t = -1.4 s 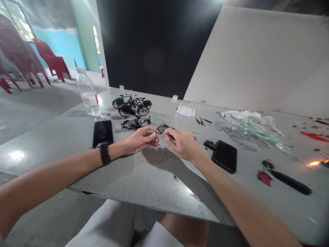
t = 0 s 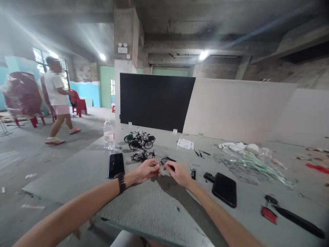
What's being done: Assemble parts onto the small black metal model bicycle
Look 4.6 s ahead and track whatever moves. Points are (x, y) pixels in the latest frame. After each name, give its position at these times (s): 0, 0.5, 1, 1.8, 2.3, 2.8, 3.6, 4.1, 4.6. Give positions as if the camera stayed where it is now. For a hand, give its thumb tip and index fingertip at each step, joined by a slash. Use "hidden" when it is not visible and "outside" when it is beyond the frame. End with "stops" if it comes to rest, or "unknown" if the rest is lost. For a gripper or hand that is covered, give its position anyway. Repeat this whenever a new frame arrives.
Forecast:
left hand: (161, 166)/(158, 166) (162, 165)/(158, 164) (162, 166)/(159, 164) (162, 169)/(160, 165) (161, 169)/(158, 165) (160, 165)/(157, 164) (161, 170)/(158, 168) (160, 168)/(161, 170) (162, 170)/(164, 171)
right hand: (164, 165)/(165, 171) (164, 163)/(164, 169) (164, 165)/(164, 169) (163, 167)/(163, 169) (163, 167)/(161, 168) (166, 171)/(165, 172) (163, 163)/(164, 163) (164, 163)/(165, 165) (164, 163)/(166, 164)

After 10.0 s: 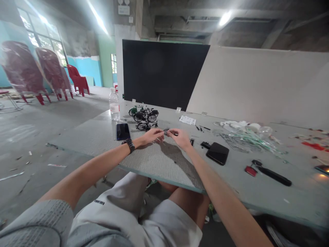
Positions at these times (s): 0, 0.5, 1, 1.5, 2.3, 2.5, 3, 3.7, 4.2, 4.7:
left hand: (165, 133)/(166, 137) (162, 131)/(160, 137) (162, 133)/(161, 137) (162, 132)/(161, 135) (161, 132)/(161, 135) (162, 132)/(161, 135) (161, 131)/(160, 135) (157, 135)/(158, 135) stops
right hand: (166, 131)/(167, 136) (166, 130)/(166, 131) (166, 130)/(167, 133) (166, 130)/(167, 133) (165, 131)/(168, 134) (165, 131)/(168, 134) (172, 127)/(171, 132) (167, 140)/(164, 140) (167, 140)/(164, 140) (168, 138)/(166, 139)

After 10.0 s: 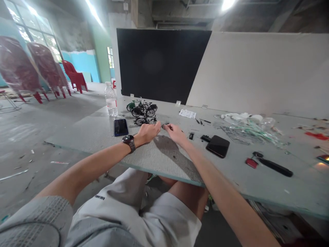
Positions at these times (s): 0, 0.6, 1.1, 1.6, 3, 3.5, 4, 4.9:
left hand: (160, 127)/(158, 128) (162, 129)/(161, 127) (165, 124)/(165, 132) (164, 127)/(160, 132) (161, 127)/(159, 132) (160, 127)/(157, 131) (159, 125)/(160, 130) (161, 126)/(161, 130)
right hand: (164, 125)/(164, 130) (165, 123)/(165, 127) (164, 124)/(164, 128) (167, 121)/(165, 126) (167, 128)/(164, 129) (165, 129)/(164, 129) (167, 126)/(163, 126) (159, 132)/(160, 133)

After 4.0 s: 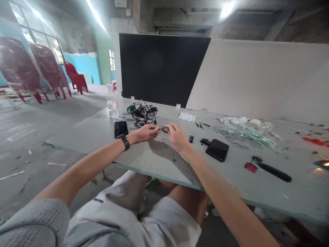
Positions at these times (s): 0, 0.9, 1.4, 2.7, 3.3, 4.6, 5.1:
small black screwdriver: (167, 130) (165, 134) hidden (167, 132) hidden (173, 132) (174, 132)
right hand: (167, 129)/(163, 129) (159, 134)/(160, 136) (160, 134)/(161, 136) (162, 130)/(162, 132) (162, 133)/(160, 132) (166, 129)/(169, 131) (166, 130)/(167, 131)

